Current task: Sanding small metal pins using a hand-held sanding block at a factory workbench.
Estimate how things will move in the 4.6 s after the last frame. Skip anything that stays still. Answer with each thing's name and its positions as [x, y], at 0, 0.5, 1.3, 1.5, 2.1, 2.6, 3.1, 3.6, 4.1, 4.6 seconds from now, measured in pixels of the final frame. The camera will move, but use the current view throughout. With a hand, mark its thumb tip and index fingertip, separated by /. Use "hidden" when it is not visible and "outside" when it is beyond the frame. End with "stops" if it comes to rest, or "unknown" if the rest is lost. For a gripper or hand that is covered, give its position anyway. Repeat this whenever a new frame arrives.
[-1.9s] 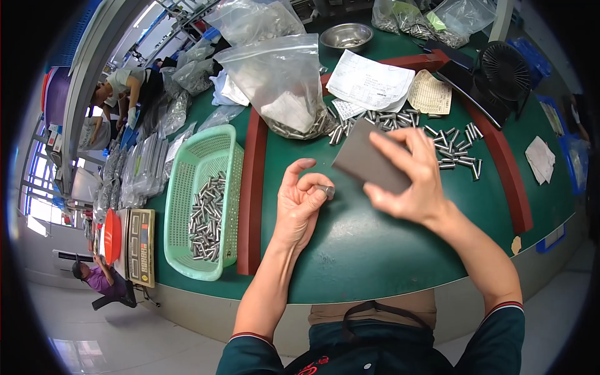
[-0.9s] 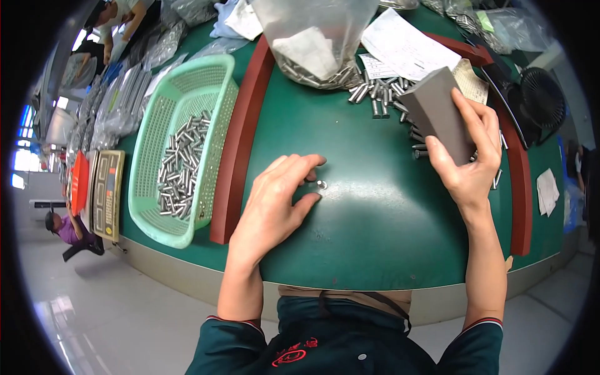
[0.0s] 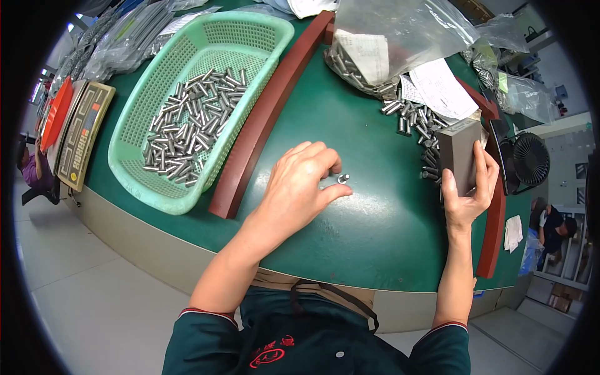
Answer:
dark grey sanding block: [460, 156] [456, 154] [544, 195] [545, 192] [544, 189] [540, 185] [531, 177] [521, 168] [486, 160] [483, 159]
small metal pin: [343, 178] [334, 169] hidden hidden hidden hidden hidden hidden hidden hidden
small metal pin: hidden hidden [462, 180] [462, 180] [462, 180] [462, 180] [448, 173] [429, 163] [377, 145] [373, 146]
left hand: [337, 187]/[328, 174] [322, 166]/[324, 157] [159, 141]/[160, 122] [205, 139]/[210, 120] [422, 196]/[428, 191] [442, 177]/[437, 163] [440, 171]/[443, 152] [409, 163]/[408, 154] [357, 146]/[365, 141] [361, 148]/[372, 146]
right hand: [443, 171]/[473, 141] [439, 175]/[472, 141] [539, 190]/[553, 193] [540, 190]/[553, 191] [543, 189]/[554, 189] [532, 180]/[551, 183] unknown

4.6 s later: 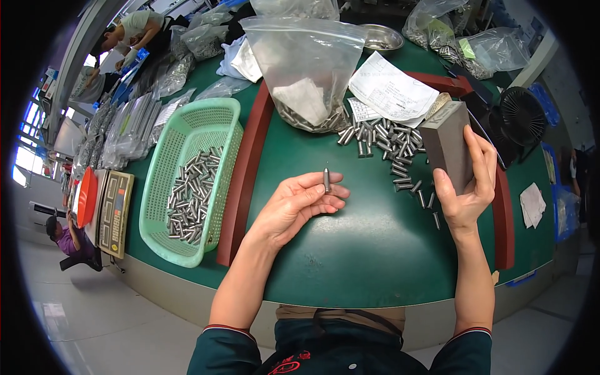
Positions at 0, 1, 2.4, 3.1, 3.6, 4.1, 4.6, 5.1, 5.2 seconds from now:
dark grey sanding block: [447, 147] [440, 150] [357, 195] [377, 175] [386, 154] [400, 157] [380, 176] [371, 167] [407, 148]
small metal pin: [326, 181] [324, 183] hidden [339, 197] [343, 205] [340, 197] [335, 191] [342, 205] [344, 207]
left hand: [321, 185]/[337, 178] [311, 177]/[319, 185] [323, 199]/[336, 187] [332, 191]/[338, 185] [327, 195]/[333, 199] [331, 185]/[331, 199] [327, 182]/[332, 184] [326, 198]/[336, 195] [333, 197]/[339, 200]
right hand: [434, 173]/[463, 126] [423, 178]/[452, 130] [359, 214]/[367, 165] [368, 209]/[380, 157] [366, 193]/[379, 143] [386, 181]/[407, 135] [369, 208]/[384, 158] [368, 198]/[382, 151] [389, 176]/[412, 130]

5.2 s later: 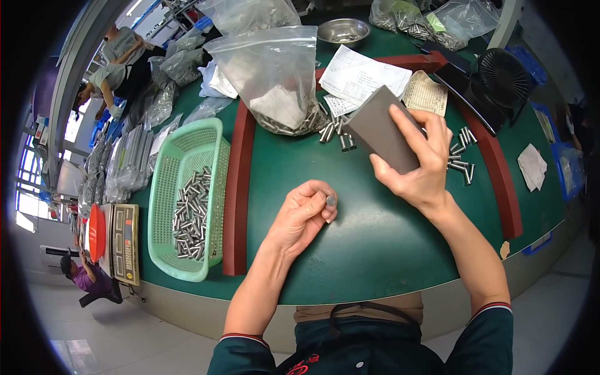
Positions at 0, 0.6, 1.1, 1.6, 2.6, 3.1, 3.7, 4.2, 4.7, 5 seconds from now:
dark grey sanding block: [385, 131] [408, 124] [408, 126] [425, 120] [498, 99] [499, 98] [504, 100] [499, 98] [450, 111] [440, 115]
small metal pin: [331, 201] [336, 203] [333, 213] [333, 213] hidden hidden hidden hidden hidden hidden
left hand: [320, 192]/[328, 195] [334, 210]/[330, 202] [313, 218]/[325, 202] [320, 218]/[315, 206] [183, 228]/[177, 217] [370, 191]/[370, 181] [423, 154]/[427, 144] [413, 146]/[409, 139] [312, 177]/[313, 168] [305, 178]/[312, 169]
right hand: [374, 163]/[386, 112] [397, 152]/[414, 103] [400, 148]/[415, 99] [414, 136]/[429, 93] [485, 100]/[506, 82] [486, 98]/[508, 83] [491, 99]/[515, 83] [486, 99]/[510, 83] [442, 124]/[462, 87] [428, 133]/[449, 92]

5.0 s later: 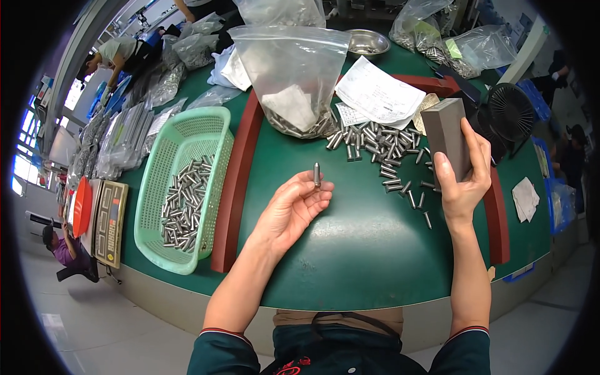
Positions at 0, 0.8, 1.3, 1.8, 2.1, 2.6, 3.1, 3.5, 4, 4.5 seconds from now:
dark grey sanding block: [447, 141] [440, 141] [441, 141] [394, 173] [384, 184] [366, 206] [367, 201] [360, 213] [401, 168] [369, 196]
small metal pin: [317, 174] [330, 182] [332, 192] [338, 191] [337, 192] [334, 192] [337, 193] [339, 195] [342, 196] [336, 195]
left hand: [308, 183]/[315, 175] [314, 188]/[327, 177] [319, 193]/[334, 182] [320, 192]/[331, 185] [323, 190]/[335, 185] [329, 193]/[337, 188] stops
right hand: [433, 156]/[458, 120] [431, 160]/[452, 120] [431, 159]/[453, 120] [393, 203]/[397, 148] [384, 216]/[381, 164] [375, 227]/[363, 181] [373, 229]/[359, 185] [370, 235]/[354, 193] [396, 200]/[398, 147] [373, 228]/[361, 182]

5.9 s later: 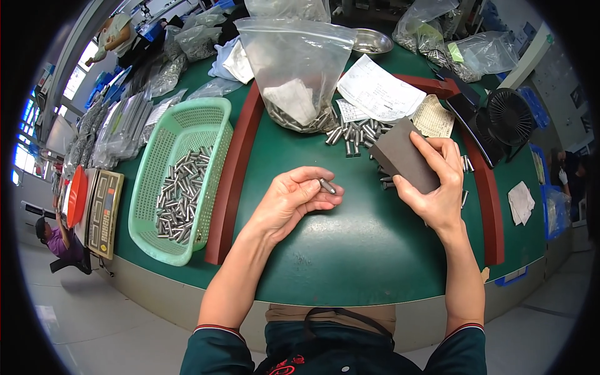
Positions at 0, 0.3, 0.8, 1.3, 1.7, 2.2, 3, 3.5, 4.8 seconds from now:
dark grey sanding block: [406, 157] [406, 156] [405, 157] [406, 156] [413, 153] [412, 151] [384, 174] [362, 200] [359, 202]
small metal pin: [327, 187] [319, 174] [320, 167] [322, 169] [331, 184] [321, 183] [331, 184] stops
left hand: [314, 181]/[328, 175] [307, 174]/[322, 174] [300, 171]/[318, 174] [305, 173]/[320, 174] [324, 185]/[324, 171] [312, 181]/[315, 163] [320, 185]/[325, 172] [323, 190]/[324, 164] [320, 187]/[318, 157]
right hand: [398, 184]/[410, 137] [397, 183]/[411, 138] [397, 184]/[410, 138] [401, 181]/[413, 135] [404, 177]/[419, 132] [404, 177]/[419, 132] [381, 204]/[386, 154] [366, 222]/[360, 175] [360, 230]/[353, 183]

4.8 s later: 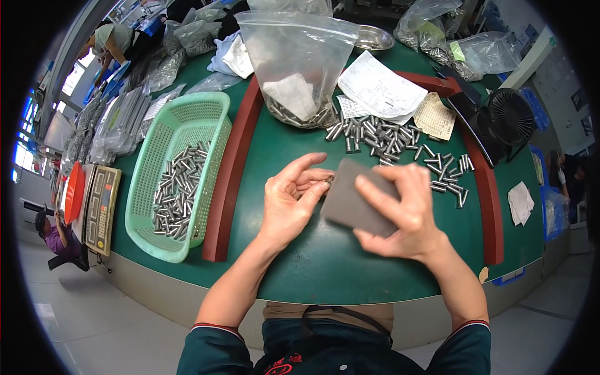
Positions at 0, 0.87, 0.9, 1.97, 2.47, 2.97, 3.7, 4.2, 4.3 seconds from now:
dark grey sanding block: [361, 199] [406, 155] [403, 158] [413, 151] hidden hidden [407, 156] stops
small metal pin: [329, 181] [333, 183] [333, 183] [310, 167] [315, 166] [310, 169] [315, 173] stops
left hand: [321, 183]/[319, 152] [321, 179]/[317, 149] [321, 179]/[317, 148] [307, 175]/[316, 159] [312, 172]/[323, 167] [300, 170]/[310, 159] [303, 173]/[311, 161] [309, 176]/[312, 161] [309, 175]/[313, 160]
right hand: [360, 227]/[355, 180] [393, 184]/[410, 136] [392, 187]/[408, 137] [402, 180]/[421, 131] unknown

